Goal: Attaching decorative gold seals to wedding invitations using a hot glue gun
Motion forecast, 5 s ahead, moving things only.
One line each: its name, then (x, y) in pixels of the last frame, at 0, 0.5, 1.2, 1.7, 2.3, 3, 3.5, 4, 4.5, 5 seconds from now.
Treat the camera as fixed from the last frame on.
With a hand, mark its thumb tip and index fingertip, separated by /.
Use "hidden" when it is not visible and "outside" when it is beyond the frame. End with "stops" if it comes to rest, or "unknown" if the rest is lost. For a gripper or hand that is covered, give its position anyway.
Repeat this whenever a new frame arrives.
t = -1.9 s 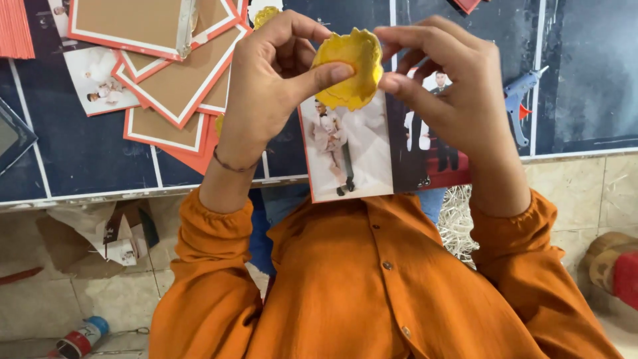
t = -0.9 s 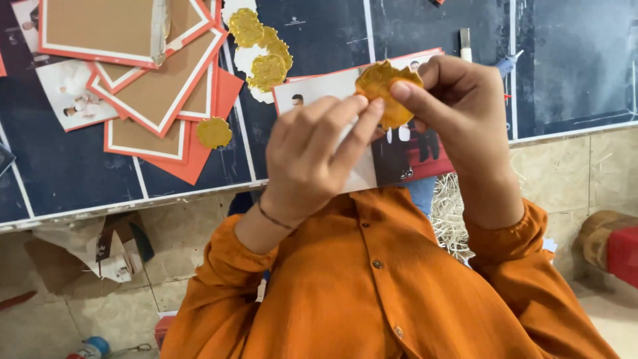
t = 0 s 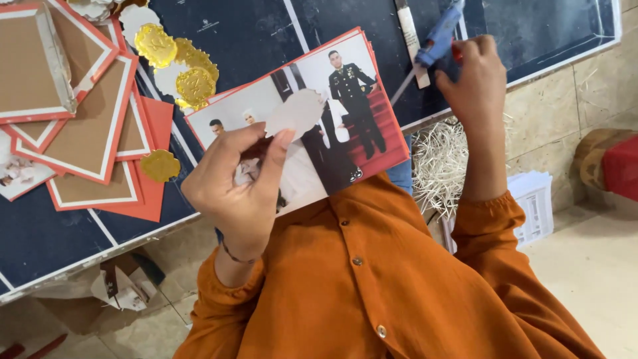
gold scalloped seal: (295, 116) (296, 130) (289, 137) (271, 130) (276, 137) (255, 125) (271, 124) (284, 121) (309, 131) (302, 134)
blue hot glue gun: (440, 40) (431, 167) (391, 168) (395, 179) (392, 166) (496, 36) (406, 52) stops
left hand: (285, 133)/(269, 133) (282, 146)/(277, 163) (278, 154)/(269, 166) (258, 150)/(254, 163) (264, 158)/(259, 173) (246, 149)/(245, 158) (265, 148)/(249, 151) (281, 158)/(272, 154) (271, 146)/(271, 152) (272, 144)/(275, 157)
right hand: (441, 73)/(457, 47) (408, 169)/(430, 143) (363, 173)/(401, 158) (362, 180)/(409, 172) (360, 162)/(401, 159) (467, 51)/(493, 48) (406, 70)/(418, 51) (314, 129)/(319, 131) (329, 129)/(338, 136) (324, 129)/(340, 138)

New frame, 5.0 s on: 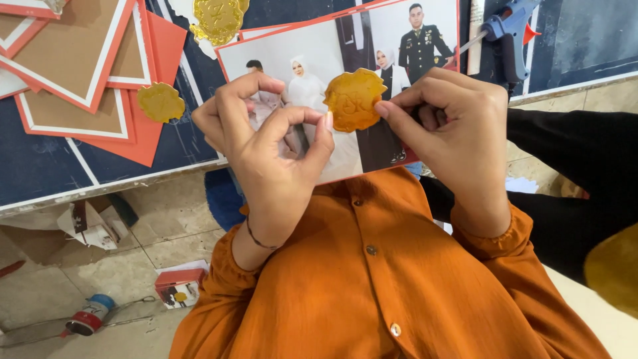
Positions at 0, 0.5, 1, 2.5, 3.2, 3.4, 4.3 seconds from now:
left hand: (321, 106)/(320, 122) (320, 107)/(319, 124) (317, 107)/(319, 125) (319, 108)/(320, 125) (324, 108)/(319, 126) (325, 109)/(317, 132) (341, 99)/(286, 85)
right hand: (378, 99)/(394, 113) (374, 101)/(396, 116) (374, 101)/(398, 118) (375, 100)/(400, 120) (378, 100)/(399, 122) (380, 100)/(402, 123) (398, 95)/(366, 93)

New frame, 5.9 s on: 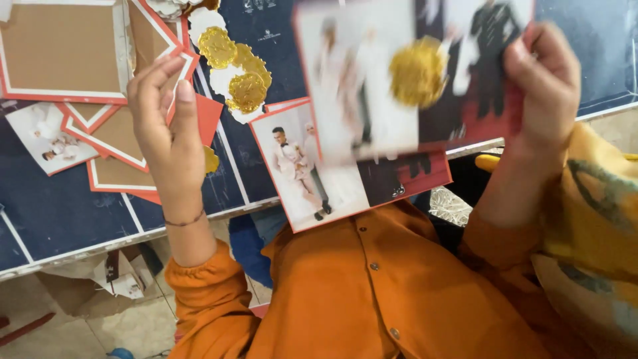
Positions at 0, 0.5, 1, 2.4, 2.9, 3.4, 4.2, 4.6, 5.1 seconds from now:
gold scalloped seal: hidden hidden outside (264, 47) (247, 32) (233, 17) (230, 16) (238, 23) (234, 22)
left hand: (189, 87)/(184, 61) (266, 41)/(259, 18) (291, 7)/outside (286, 70)/(249, 27) (269, 54)/(232, 8) (233, 28)/(221, 48) (236, 28)/(208, 3) (249, 28)/(219, 5) (215, 2)/(213, 11)
right hand: (504, 46)/(513, 58) outside (497, 19)/(503, 3) (456, 75)/(450, 64) (451, 80)/(445, 69) (452, 76)/(451, 64) (481, 70)/(477, 59) (503, 69)/(498, 58) (495, 78)/(491, 67)

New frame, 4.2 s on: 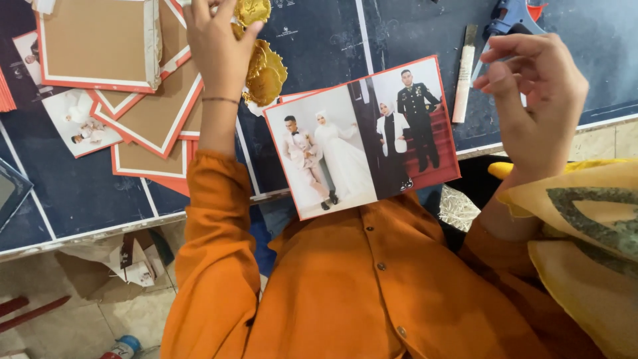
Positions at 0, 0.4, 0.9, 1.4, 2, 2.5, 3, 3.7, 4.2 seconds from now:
blue hot glue gun: (514, 18) (514, 18) (514, 18) (514, 18) (514, 18) (514, 18) (514, 13) (600, 49) (457, 183)
gold scalloped seal: hidden hidden hidden (238, 7) (361, 118) (378, 127) (367, 135) (366, 132) (376, 141)
left hand: (258, 21)/outside (270, 22)/outside outside/(237, 3) (220, 0)/(221, 2) (345, 116)/(333, 126) (384, 145)/(376, 126) (357, 145)/(341, 143) (357, 150)/(345, 148) (367, 156)/(354, 158)
right hand: (497, 60)/(493, 49) (520, 60)/(515, 50) (511, 69)/(507, 59) (498, 75)/(495, 59) (373, 117)/(376, 112) (417, 151)/(388, 133) (523, 34)/outside (563, 83)/(557, 67) (433, 195)/(449, 184)

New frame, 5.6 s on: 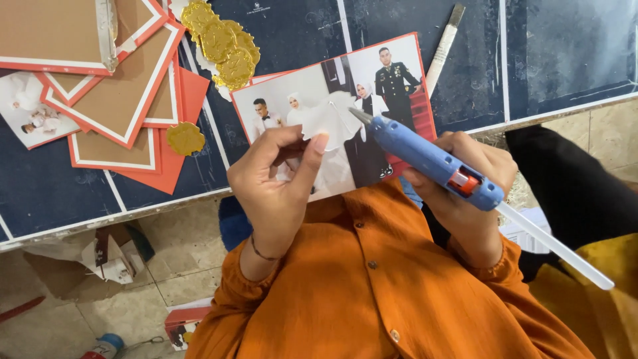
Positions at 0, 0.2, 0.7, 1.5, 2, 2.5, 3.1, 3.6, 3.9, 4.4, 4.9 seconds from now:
blue hot glue gun: (432, 160) (425, 153) (425, 161) (483, 43) stops
gold scalloped seal: (332, 120) (334, 124) (323, 114) (318, 104) (332, 104) (353, 108) (339, 119) (340, 124) stops
left hand: (320, 137)/(308, 141) (319, 141)/(308, 144) (314, 135)/(303, 135) (309, 128)/(292, 125) (332, 128)/(322, 138) (321, 127)/(316, 125) (314, 129)/(312, 141) (315, 134)/(312, 147) (316, 136)/(312, 148) stops
right hand: (404, 173)/(433, 167) (393, 163)/(426, 159) (397, 167)/(431, 172) (495, 54)/(527, 27) (340, 134)/(347, 131) (375, 112)/(379, 114) (359, 120)/(371, 128) (359, 125)/(376, 134) (360, 125)/(375, 134) (360, 125)/(376, 137) (361, 124)/(378, 138)

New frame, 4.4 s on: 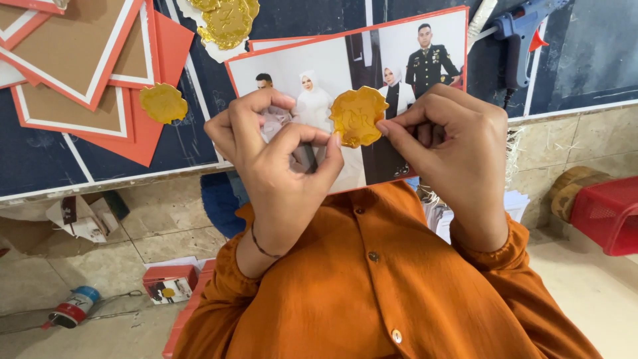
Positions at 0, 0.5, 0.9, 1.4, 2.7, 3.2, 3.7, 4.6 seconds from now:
wedding invitation with couple photos: (354, 105) (354, 105) (354, 105) (354, 105) (366, 102) (416, 65) hidden hidden
gold scalloped seal: (359, 117) (358, 116) (357, 116) (357, 115) (371, 107) (413, 76) hidden hidden
gold scalloped seal: hidden hidden hidden hidden hidden hidden outside (385, 61)
left hand: (329, 126)/(323, 147) (329, 127)/(323, 149) (331, 128)/(322, 151) (347, 120)/(308, 86) unknown
right hand: (380, 116)/(398, 134) (381, 115)/(401, 136) (381, 115)/(401, 136) (388, 116)/(369, 106) (453, 95)/(472, 93) (552, 34)/(547, 25) unknown

